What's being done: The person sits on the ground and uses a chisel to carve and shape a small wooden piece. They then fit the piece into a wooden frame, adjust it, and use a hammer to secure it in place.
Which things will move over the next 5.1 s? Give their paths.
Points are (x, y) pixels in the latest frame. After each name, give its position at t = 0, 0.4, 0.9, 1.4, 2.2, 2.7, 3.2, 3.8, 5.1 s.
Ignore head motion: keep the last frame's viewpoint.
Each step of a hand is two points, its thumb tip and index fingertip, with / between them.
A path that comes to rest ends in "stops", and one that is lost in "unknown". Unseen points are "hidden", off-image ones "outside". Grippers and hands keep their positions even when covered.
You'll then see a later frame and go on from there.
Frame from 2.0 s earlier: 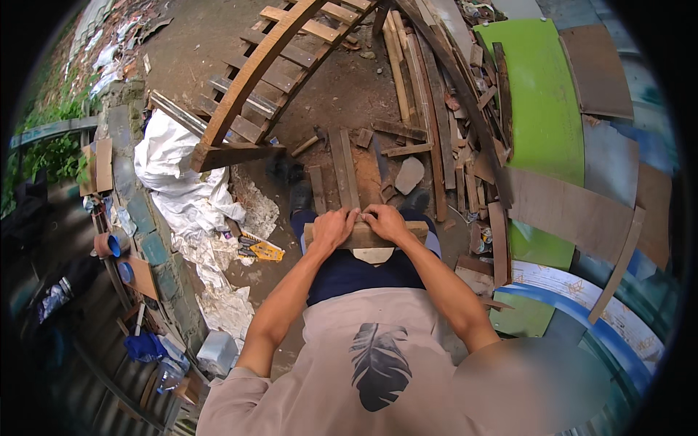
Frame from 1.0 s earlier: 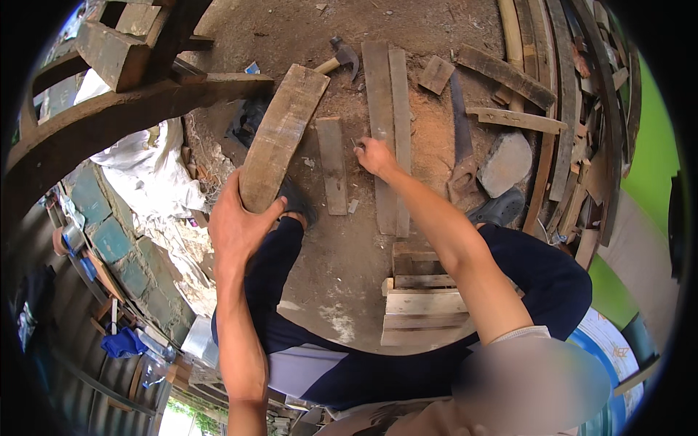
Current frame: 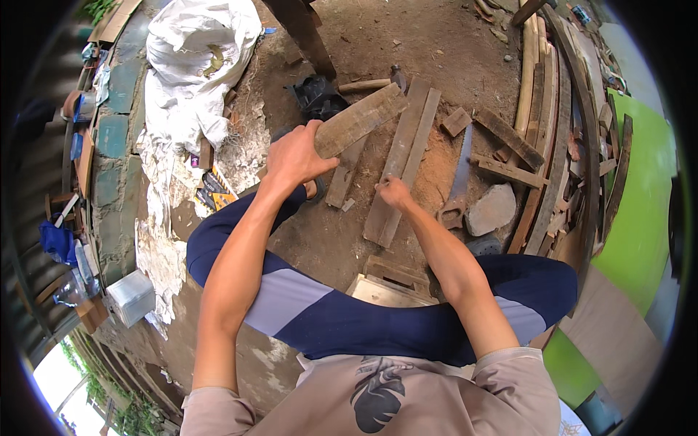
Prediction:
thick brown wooden block: (344, 128) (353, 109) (366, 114) (392, 117) (417, 131) (430, 144) (431, 148) (403, 181) (394, 183)
short flat wooden plank: (344, 174) (347, 182) (386, 177) (386, 173) (401, 175) stops
hand saw with wooden handle: (460, 180) (460, 180) (460, 180) (460, 180) (460, 180) (453, 181) (459, 178) (529, 193) (531, 226)
left hand: (334, 160)/(318, 123) (332, 149)/(314, 113) (354, 149)/(339, 108) (376, 149)/(365, 106) (382, 161)/(379, 118) (396, 175)/(394, 134) (400, 173)/(397, 136) (385, 189)/(385, 165) (385, 197)/(391, 165)
right hand: (375, 185)/(384, 180) (349, 162)/(366, 164) (389, 183)/(404, 177) (369, 182)/(395, 158) (402, 182)/(422, 172) (437, 213)/(437, 223) (442, 211)/(444, 211) (528, 218)/(525, 216) (483, 231)/(506, 237)

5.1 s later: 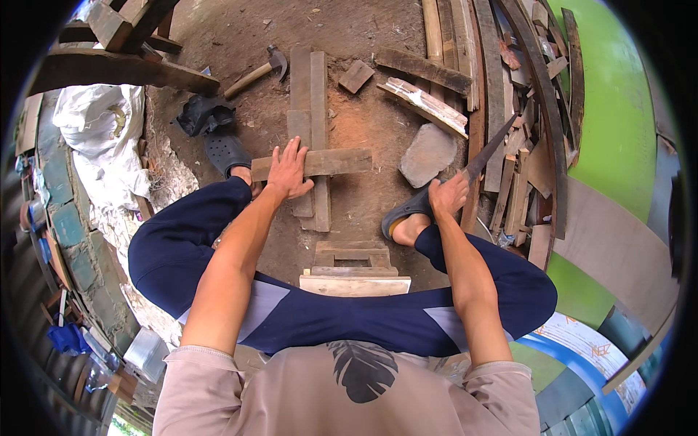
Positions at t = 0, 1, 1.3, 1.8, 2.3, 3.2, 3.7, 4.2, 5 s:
hand saw with wooden handle: (482, 159) (479, 167) (479, 167) (479, 167) (479, 167) (479, 167) (482, 163) (483, 166) (506, 155)
wooden batten with white paint: (423, 107) (423, 107) (398, 100) (387, 148) (392, 154) (384, 152) stops
left hand: (309, 181)/(303, 147) (313, 180)/(306, 148) (314, 181)/(307, 148) (320, 179)/(308, 145) (322, 177)/(312, 143) (321, 181)/(315, 146) (345, 174)/(340, 140) (340, 195)/(327, 170) (360, 220)/(361, 203)
right hand: (432, 178)/(461, 176) (401, 152)/(436, 146) (400, 127)/(432, 115) (374, 183)/(401, 173) (377, 185)/(403, 173) (373, 190)/(398, 174) (441, 187)/(463, 186) (440, 176)/(456, 180) (519, 136)/(510, 139)

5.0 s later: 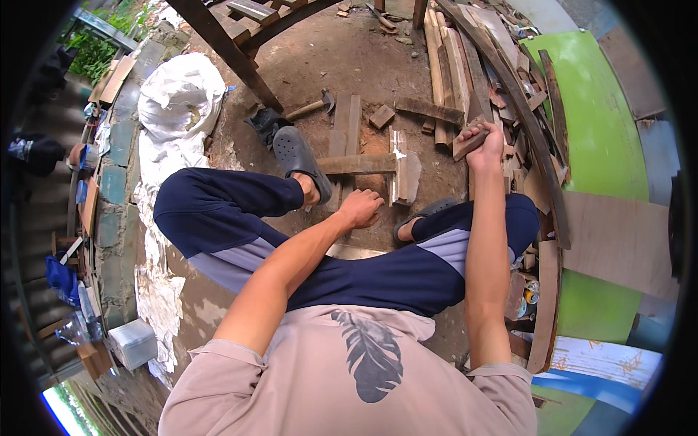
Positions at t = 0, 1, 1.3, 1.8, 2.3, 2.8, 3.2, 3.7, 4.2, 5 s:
hand saw with wooden handle: (474, 133) (405, 159) (406, 142) (369, 135) (363, 140) (391, 127) (414, 146) (396, 162) (384, 151) (389, 153)
left hand: (376, 216)/(377, 203) (378, 173)/(374, 169) (382, 183)/(370, 160) (378, 196)/(372, 174) (344, 192)/(323, 178) (374, 207)/(372, 178) (371, 192)/(372, 171) (379, 157)/(375, 157) (380, 161)/(377, 163) (378, 160)/(374, 163)
right hand: (483, 122)/(478, 126) (409, 208)/(413, 215) (410, 177)/(409, 186) (388, 168)/(390, 176) (386, 175)/(389, 182) (411, 161)/(410, 171) (419, 184)/(417, 191) (396, 211)/(405, 216) (378, 214)/(394, 191) (377, 205)/(391, 187)

